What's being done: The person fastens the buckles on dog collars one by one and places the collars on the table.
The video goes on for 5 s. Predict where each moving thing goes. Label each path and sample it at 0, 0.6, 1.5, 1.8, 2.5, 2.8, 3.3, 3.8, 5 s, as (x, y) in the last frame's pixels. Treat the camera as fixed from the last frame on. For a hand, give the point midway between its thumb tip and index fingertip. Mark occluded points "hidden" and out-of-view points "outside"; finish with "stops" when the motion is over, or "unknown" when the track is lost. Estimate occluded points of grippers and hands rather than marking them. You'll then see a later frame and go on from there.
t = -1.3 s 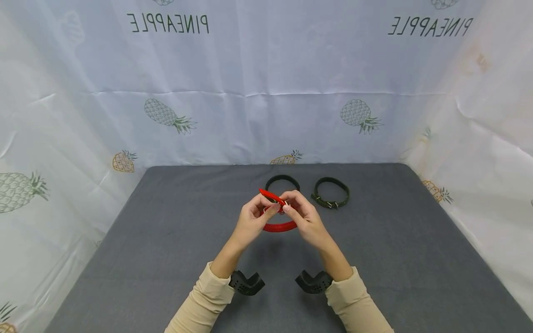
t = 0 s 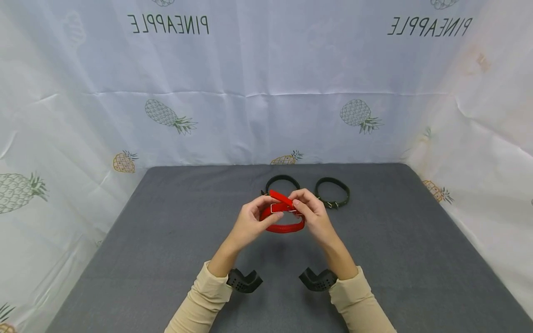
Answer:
right hand: (292, 202) (295, 198) (293, 210) (292, 211) (292, 213) (292, 213) (292, 205) (292, 209) (291, 212)

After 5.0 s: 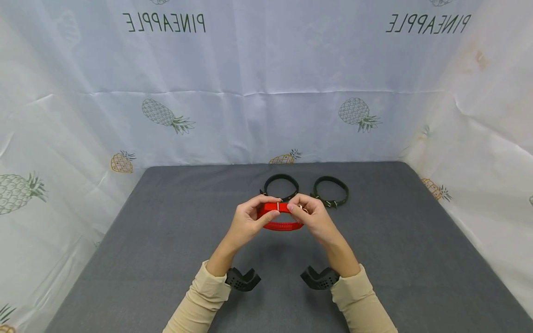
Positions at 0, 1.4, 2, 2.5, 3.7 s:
red dog collar: (281, 216) (266, 212) (247, 202) (239, 191) (236, 189)
left hand: (279, 211) (256, 209) (223, 191) (207, 184) (207, 184)
right hand: (289, 212) (275, 216) (248, 212) (233, 205) (225, 200)

